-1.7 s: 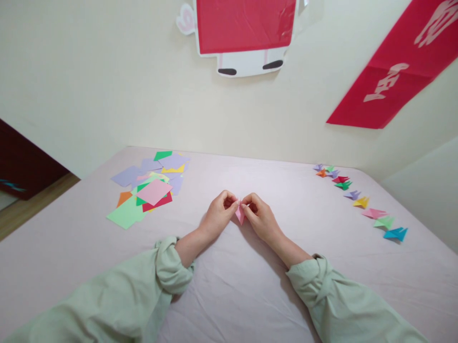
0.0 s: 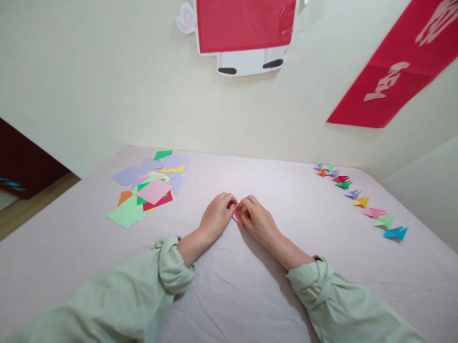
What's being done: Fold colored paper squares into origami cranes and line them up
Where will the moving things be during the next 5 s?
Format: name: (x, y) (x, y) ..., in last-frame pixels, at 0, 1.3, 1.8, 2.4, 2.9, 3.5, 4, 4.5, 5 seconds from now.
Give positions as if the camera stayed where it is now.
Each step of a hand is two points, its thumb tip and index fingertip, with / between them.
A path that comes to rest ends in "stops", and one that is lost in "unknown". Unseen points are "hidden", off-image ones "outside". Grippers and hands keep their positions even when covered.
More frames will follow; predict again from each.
left hand: (233, 207)/(237, 208) (226, 205)/(232, 207) (223, 207)/(227, 208) (230, 222)/(239, 216) (229, 225)/(239, 217) (229, 232)/(239, 222) (232, 235)/(241, 225) (232, 235)/(241, 225) (230, 235)/(239, 220)
right hand: (243, 212)/(238, 212) (240, 216)/(234, 212) (239, 215)/(232, 209) (241, 217)/(235, 209) (248, 226)/(239, 217) (251, 232)/(239, 222) (252, 228)/(242, 221) (243, 219)/(234, 209) (248, 211)/(236, 200)

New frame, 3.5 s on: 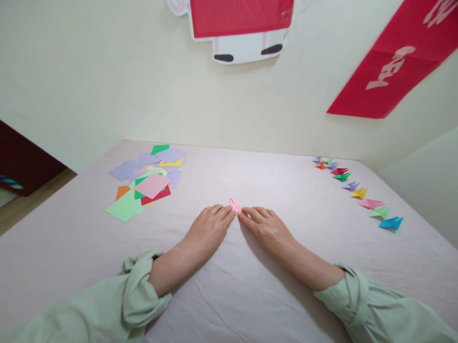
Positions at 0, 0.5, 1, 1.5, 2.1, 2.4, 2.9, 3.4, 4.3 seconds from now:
pink origami paper crane: (235, 207) (236, 208) (235, 209) (237, 204) (240, 196) stops
left hand: (227, 224)/(237, 215) (231, 227)/(239, 217) (230, 227)/(239, 217) (228, 227)/(238, 213) (235, 210)/(240, 198) (233, 211)/(238, 200) (233, 208)/(238, 199) (232, 204)/(239, 195) (238, 199)/(241, 192)
right hand: (249, 224)/(237, 215) (250, 220)/(240, 214) (241, 212)/(232, 202) (247, 204)/(234, 193) (251, 207)/(243, 200) (252, 207)/(244, 201) (250, 203)/(242, 198) (250, 201)/(243, 196) (248, 196)/(244, 194)

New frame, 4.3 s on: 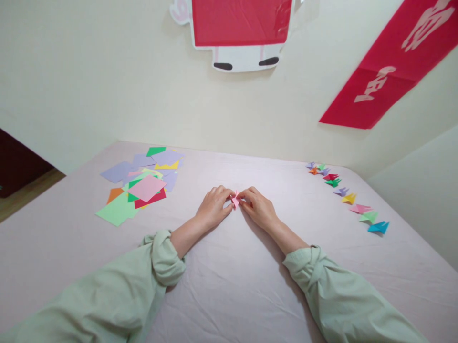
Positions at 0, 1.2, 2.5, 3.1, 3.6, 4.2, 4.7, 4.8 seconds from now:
left hand: (232, 205)/(235, 199) (230, 195)/(228, 197) (228, 196)/(236, 195) (229, 196)/(235, 196) (234, 202)/(234, 202) (231, 193)/(232, 198) (226, 199)/(229, 198) (226, 200)/(229, 200)
right hand: (242, 202)/(238, 200) (238, 197)/(239, 199) (244, 209)/(238, 207) (249, 183)/(244, 180) (250, 178)/(242, 181) (234, 193)/(238, 196) (243, 204)/(234, 200) (243, 205)/(233, 203)

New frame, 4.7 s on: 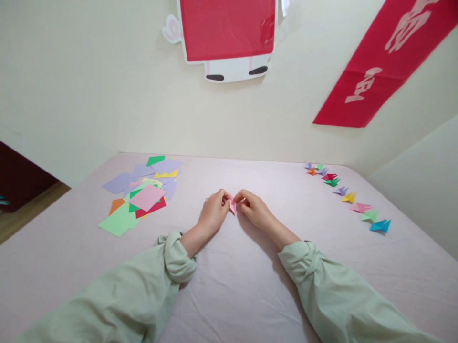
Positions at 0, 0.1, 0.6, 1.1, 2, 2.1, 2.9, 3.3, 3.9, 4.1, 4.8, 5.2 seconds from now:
left hand: (228, 202)/(231, 201) (227, 203)/(230, 203) (228, 203)/(232, 205) (228, 206)/(227, 208) (226, 205)/(231, 202) (226, 205)/(231, 202) (225, 205)/(232, 203) (227, 205)/(231, 203) (229, 206)/(229, 199) (230, 205)/(231, 199) (231, 207)/(234, 198) (235, 208)/(236, 212)
right hand: (244, 206)/(236, 203) (244, 208)/(235, 206) (239, 208)/(234, 207) (235, 204)/(235, 207) (237, 203)/(235, 204) (237, 204)/(235, 204) (235, 214)/(228, 210) (242, 215)/(236, 211) (240, 210)/(235, 208) stops

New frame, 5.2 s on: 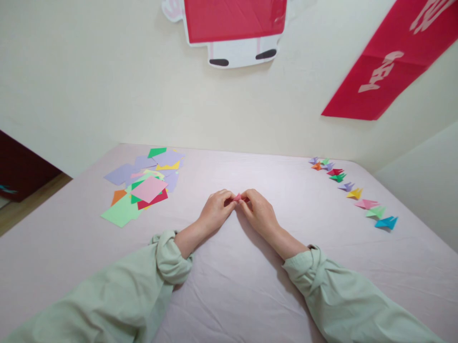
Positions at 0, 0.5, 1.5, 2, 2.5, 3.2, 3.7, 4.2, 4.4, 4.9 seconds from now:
left hand: (237, 202)/(238, 206) (240, 201)/(237, 210) (233, 196)/(233, 195) (232, 200)/(238, 198) (234, 200)/(242, 198) (238, 201)/(239, 199) stops

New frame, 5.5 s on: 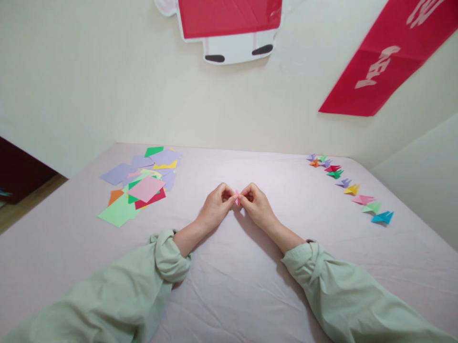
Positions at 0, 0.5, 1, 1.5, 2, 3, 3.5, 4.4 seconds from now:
left hand: (239, 196)/(234, 198) (238, 195)/(233, 194) (238, 194)/(236, 199) (238, 194)/(235, 199) (236, 195)/(239, 193) (234, 192)/(230, 189) (235, 197)/(235, 191) (240, 196)/(236, 196)

